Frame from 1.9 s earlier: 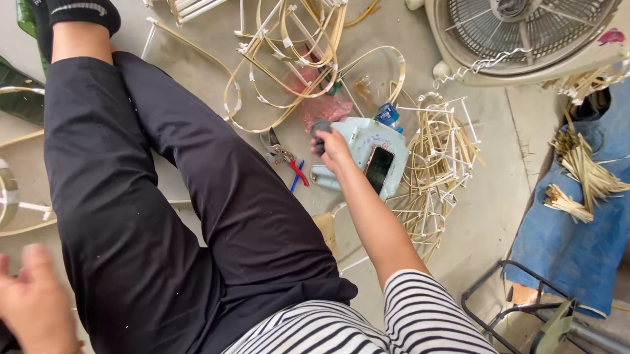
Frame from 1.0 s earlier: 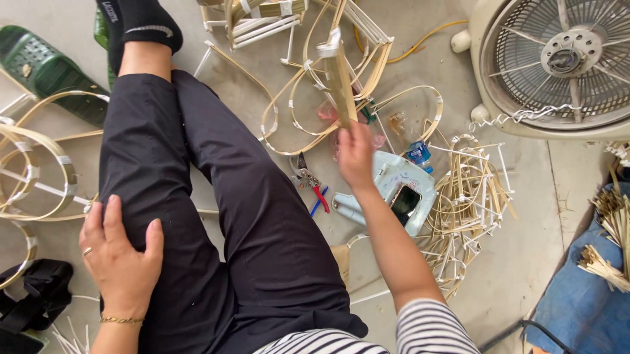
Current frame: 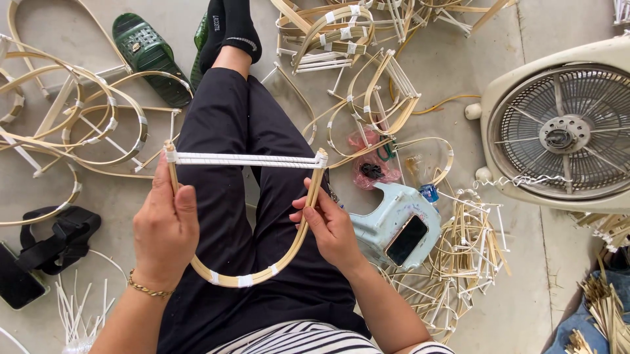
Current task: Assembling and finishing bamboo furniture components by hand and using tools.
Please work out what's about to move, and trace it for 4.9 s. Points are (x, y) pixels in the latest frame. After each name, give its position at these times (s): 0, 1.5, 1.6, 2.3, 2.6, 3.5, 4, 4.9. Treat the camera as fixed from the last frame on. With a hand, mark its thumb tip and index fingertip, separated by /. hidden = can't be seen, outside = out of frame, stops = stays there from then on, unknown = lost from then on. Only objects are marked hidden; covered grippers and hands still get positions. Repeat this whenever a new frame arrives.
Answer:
U-shaped bamboo frame with white crossbars: (246, 211) (264, 218) (262, 219) (260, 211) (262, 211) (222, 198) (267, 177) hidden
right hand: (307, 209)/(306, 181) (315, 208)/(312, 182) (316, 208)/(313, 182) (316, 202)/(313, 176) (319, 205)/(315, 179) (310, 249)/(317, 213) (325, 192)/(340, 161) (350, 133)/(361, 122)

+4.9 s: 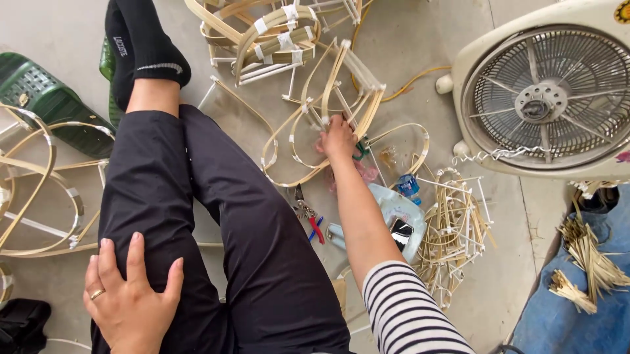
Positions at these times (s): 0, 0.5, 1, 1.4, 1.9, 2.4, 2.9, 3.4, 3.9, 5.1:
gray cloth with red trim: (346, 182) (346, 182) (346, 182) (346, 182) (346, 182) (346, 182) (346, 182) (346, 182) (346, 182) (207, 242)
U-shaped bamboo frame with white crossbars: (345, 90) (295, 131) (184, 304) (188, 340) outside (174, 321) (258, 257) (264, 271) (169, 228) (232, 238)
left hand: (175, 257)/(137, 240) (155, 253)/(137, 233) (53, 318)/(96, 344) outside (93, 339)/(110, 310) (61, 349)/(59, 305) outside (198, 315)/(197, 271) (164, 310)/(168, 274) (207, 319)/(219, 281)
right hand: (322, 133)/(332, 118) (300, 216)/(302, 203) (288, 252)/(267, 226) (297, 289)/(266, 294) outside outside/(264, 306) (311, 260)/(304, 220) outside/(305, 316) (317, 203)/(314, 195) (236, 251)/(224, 245)

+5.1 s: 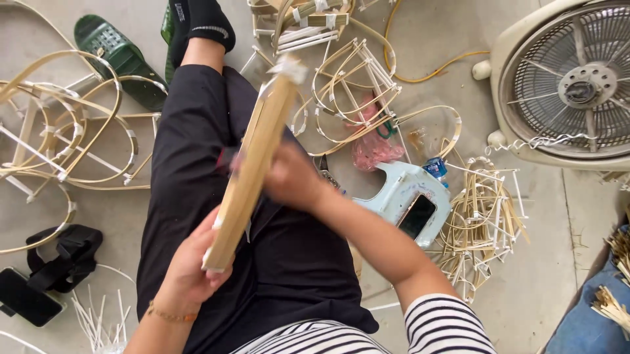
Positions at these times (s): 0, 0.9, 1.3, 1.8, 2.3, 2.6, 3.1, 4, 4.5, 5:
gray cloth with red trim: (228, 159) (201, 231) (222, 194) (209, 184) (299, 153) (332, 141) (368, 145) stops
U-shaped bamboo frame with white crossbars: (251, 162) (212, 152) (292, 208) (257, 162) (226, 169) (66, 166) hidden hidden hidden hidden
U-shaped bamboo frame with white crossbars: hidden hidden hidden hidden hidden (357, 80) (357, 80) (218, 207) (219, 229) (230, 220)
left hand: (224, 228)/(237, 202) (172, 219)/(174, 193) (207, 238)/(210, 206) (216, 228)/(226, 217) (215, 243)/(224, 235) (74, 209)/(69, 202) (195, 208)/(159, 185) (109, 188)/(144, 203) (118, 217)/(139, 197) (142, 209)/(141, 184)
right hand: (253, 168)/(243, 158) (234, 229)/(206, 212) (240, 189)/(231, 194) (239, 203)/(224, 186) (253, 173)/(242, 152) (326, 156)/(329, 139) (336, 139)/(349, 124) (294, 198)/(295, 163) (288, 230)/(279, 203) (292, 275)/(288, 239)

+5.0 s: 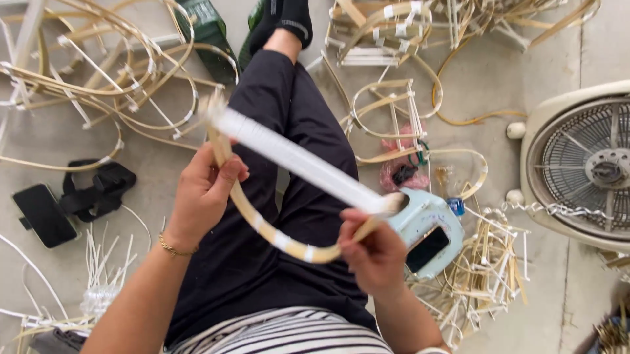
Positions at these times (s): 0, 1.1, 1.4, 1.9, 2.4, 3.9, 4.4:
U-shaped bamboo frame with white crossbars: (295, 192) (299, 134) hidden hidden hidden hidden hidden
U-shaped bamboo frame with white crossbars: (386, 110) (386, 110) (386, 110) (385, 112) (373, 111) (342, 177) (287, 173)
left hand: (230, 160)/(234, 140) (212, 174)/(217, 164) (177, 169)/(147, 153) (255, 175)/(243, 149) (286, 166)/(272, 132) (274, 219)/(275, 189) (239, 166)/(226, 141)
right hand: (341, 252)/(344, 220) (404, 170)/(393, 147) (385, 168)/(384, 162) (378, 133)/(373, 138) (342, 199)/(354, 194) (326, 181)/(324, 155) (342, 189)/(347, 158)

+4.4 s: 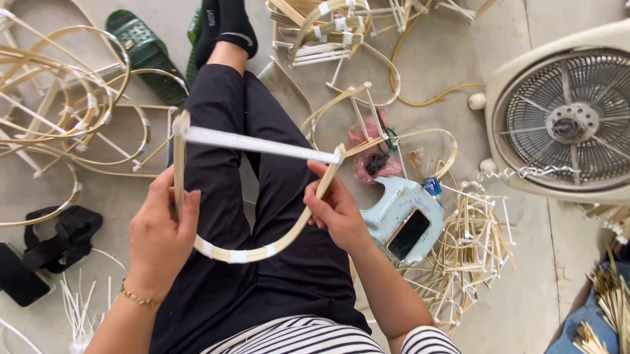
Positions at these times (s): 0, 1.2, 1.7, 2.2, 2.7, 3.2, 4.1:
U-shaped bamboo frame with white crossbars: (251, 192) (159, 101) hidden hidden hidden hidden hidden
U-shaped bamboo frame with white crossbars: (346, 123) (346, 123) (352, 118) (274, 134) (246, 186) (222, 218) (303, 228)
left hand: (196, 195)/(179, 170) (229, 205)/(197, 175) (224, 200)/(199, 176) (224, 193)/(208, 159) (198, 197)/(198, 171) (197, 207)/(202, 184) (226, 271)/(216, 238)
right hand: (310, 199)/(311, 165) (339, 176)/(346, 180) (352, 173)/(352, 172) (309, 201)/(309, 174) (299, 253)/(305, 236) (291, 288)/(287, 255) (332, 197)/(325, 186)

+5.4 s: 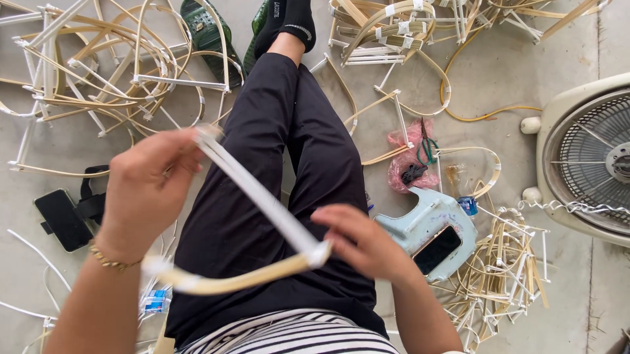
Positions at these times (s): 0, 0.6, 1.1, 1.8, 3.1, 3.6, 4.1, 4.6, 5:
U-shaped bamboo frame with white crossbars: (236, 226) (200, 245) (202, 244) (203, 248) (209, 238) (206, 241) (203, 243) (200, 247) (201, 249)
left hand: (202, 156)/(208, 138) (264, 215)/(281, 197) (287, 226)/(291, 213) (287, 219)/(282, 214) (285, 213)/(279, 211) (287, 218)/(281, 214) (283, 212)/(288, 208) (285, 213)/(289, 210) (287, 219)/(289, 212)
right hand: (331, 237)/(320, 207) (292, 211)/(290, 199) (304, 218)/(300, 206) (300, 277)/(300, 279) (356, 227)/(350, 221) (306, 202)/(302, 198) (304, 223)/(304, 212) (298, 220)/(299, 212) (301, 218)/(302, 210)

